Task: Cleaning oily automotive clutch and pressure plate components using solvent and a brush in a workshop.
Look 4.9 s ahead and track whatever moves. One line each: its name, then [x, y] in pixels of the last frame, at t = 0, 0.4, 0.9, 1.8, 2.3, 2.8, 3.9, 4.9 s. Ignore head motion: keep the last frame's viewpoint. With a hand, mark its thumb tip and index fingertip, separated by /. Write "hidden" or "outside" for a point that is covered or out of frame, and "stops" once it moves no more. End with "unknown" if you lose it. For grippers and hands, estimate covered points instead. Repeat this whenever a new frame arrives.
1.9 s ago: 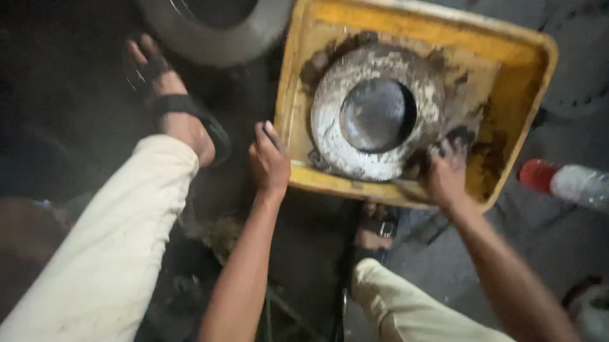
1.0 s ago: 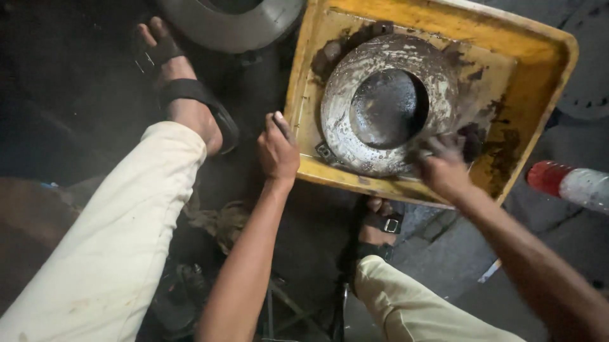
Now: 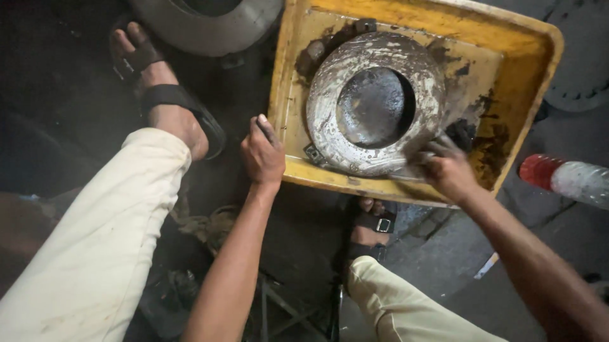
black scouring pad: [461, 134] [461, 134] [464, 137] [464, 133] [506, 153] hidden [471, 170] [448, 51]
right hand: [419, 170]/[414, 163] [386, 156]/[385, 148] [452, 158]/[449, 143] [471, 148]/[463, 129] [516, 151]/[508, 138] [536, 135]/[533, 123] [467, 173]/[466, 160] [431, 82]/[443, 62]

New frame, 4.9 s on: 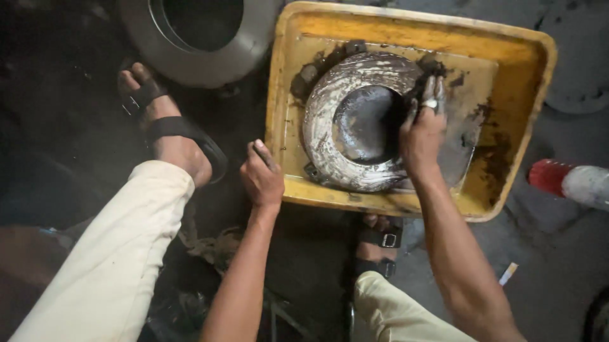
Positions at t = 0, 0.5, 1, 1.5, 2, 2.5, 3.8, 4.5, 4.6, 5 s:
black scouring pad: [430, 70] [408, 62] [316, 74] [339, 175] [375, 160] [428, 165] [425, 129] [365, 65] [423, 56] [520, 117]
left hand: [259, 140]/[263, 147] [260, 139]/[265, 149] [262, 139]/[267, 146] [263, 136]/[267, 143] [260, 137]/[265, 142] [261, 137]/[266, 143] [258, 138]/[263, 145] [265, 140]/[254, 130] [287, 146]/[274, 129] [442, 158]/[401, 136]
right hand: [421, 97]/[431, 77] [387, 91]/[387, 98] [331, 116]/[317, 79] [366, 191]/[363, 195] [395, 183]/[389, 170] [440, 177]/[421, 166] [427, 141]/[427, 126] [374, 75]/[367, 56] [426, 62]/[426, 45] [530, 125]/[539, 110]

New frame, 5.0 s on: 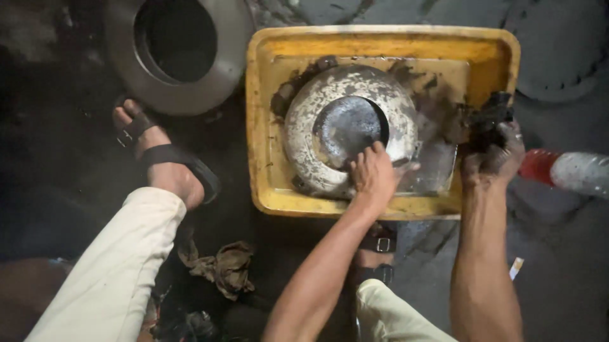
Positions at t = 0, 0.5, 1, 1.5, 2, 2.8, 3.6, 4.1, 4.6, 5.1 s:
round metal clutch pressure plate: [350, 130] [359, 134] [279, 170] [288, 189] [298, 172] [427, 158] [353, 127] [346, 124] [335, 129] [336, 128]
black scouring pad: [488, 119] [473, 108] [377, 73] [293, 117] [335, 161] [429, 133] [305, 194] [383, 180] [375, 105] [346, 148]
left hand: [419, 166]/[379, 149] [392, 131]/[370, 143] [212, 164]/[265, 179] [215, 179]/[261, 178] [238, 149]/[267, 133] [392, 114]/[419, 155] [330, 68]/[337, 87] [315, 67]/[329, 82] [306, 72]/[322, 77] [302, 72]/[311, 84]
right hand: [499, 126]/[505, 111] [478, 118]/[485, 100] [373, 92]/[375, 74] [306, 132]/[288, 102] [348, 178]/[332, 176] [436, 147]/[436, 132] [313, 207]/[315, 208] [390, 194]/[380, 190] [357, 117]/[373, 95] [341, 164]/[346, 150]

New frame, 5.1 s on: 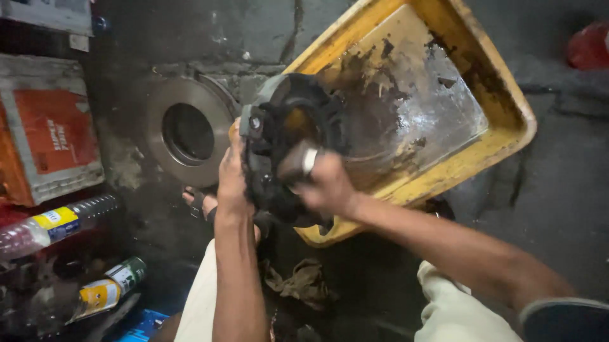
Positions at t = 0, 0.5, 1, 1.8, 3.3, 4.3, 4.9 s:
round metal clutch pressure plate: [293, 150] [290, 153] [291, 152] [381, 146] [357, 120] [351, 118] [351, 118]
black scouring pad: [288, 171] [293, 202] [315, 204] [462, 97] [384, 101] [407, 123] [417, 110]
left hand: [232, 133]/[256, 131] [230, 137]/[251, 128] [227, 139]/[246, 125] [381, 116]/[383, 124] [284, 137]/[301, 140] [325, 130]/[299, 116] [321, 133]/[300, 115]
right hand: [295, 183]/[285, 174] [298, 208]/[279, 193] [329, 213]/[308, 214] [478, 134]/[469, 101] [403, 95]/[402, 87] [422, 142]/[408, 130] [419, 117]/[413, 100]

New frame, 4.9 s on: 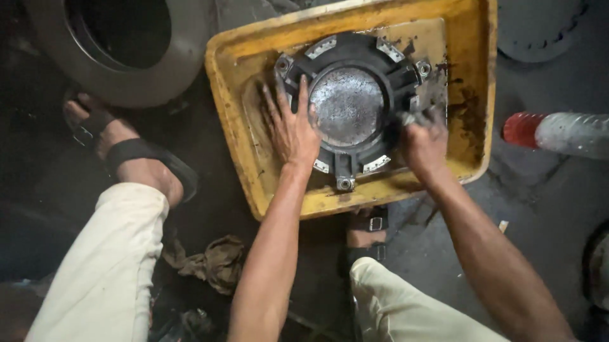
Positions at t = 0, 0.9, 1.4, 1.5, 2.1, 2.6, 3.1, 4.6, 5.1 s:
black scouring pad: [404, 125] [355, 146] [381, 131] [350, 147] [353, 138] [364, 95] [332, 96] [311, 136] [280, 145]
left hand: [312, 106]/[304, 75] [315, 116]/[306, 79] [314, 107]/[305, 76] [311, 118]/[307, 81] [308, 107]/[293, 79] [297, 104]/[292, 83] [302, 105]/[293, 83] [309, 121]/[317, 116] [272, 129]/[281, 125]
right hand: [404, 133]/[405, 115] [368, 164]/[364, 148] [385, 138]/[377, 131] [360, 157]/[353, 145] [360, 154]/[357, 140] [368, 85]/[371, 80] [335, 95]/[342, 90] unknown

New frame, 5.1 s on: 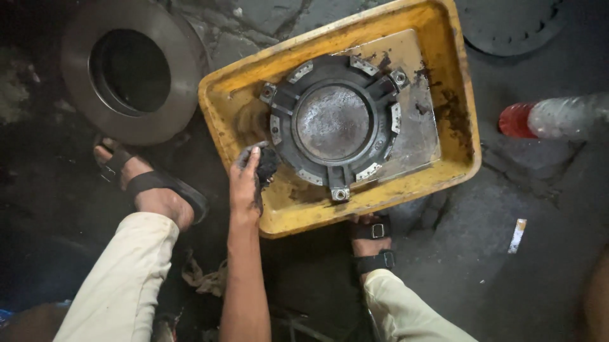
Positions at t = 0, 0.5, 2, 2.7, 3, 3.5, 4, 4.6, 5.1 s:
black scouring pad: [265, 163] [263, 163] [265, 167] [267, 166] [271, 169] [282, 175] [281, 177] stops
spray bottle with yellow trigger: [561, 118] [517, 174] [482, 170] [475, 174] [458, 173] [440, 172] [435, 180] [463, 185] [463, 190]
left hand: [255, 149]/[265, 144] [253, 152]/[263, 149] [257, 154]/[268, 150] [258, 155]/[270, 151] [261, 157]/[273, 153] [274, 164]/[281, 160] [270, 167]/[280, 163] [274, 170]/[282, 166] [274, 172]/[282, 168]

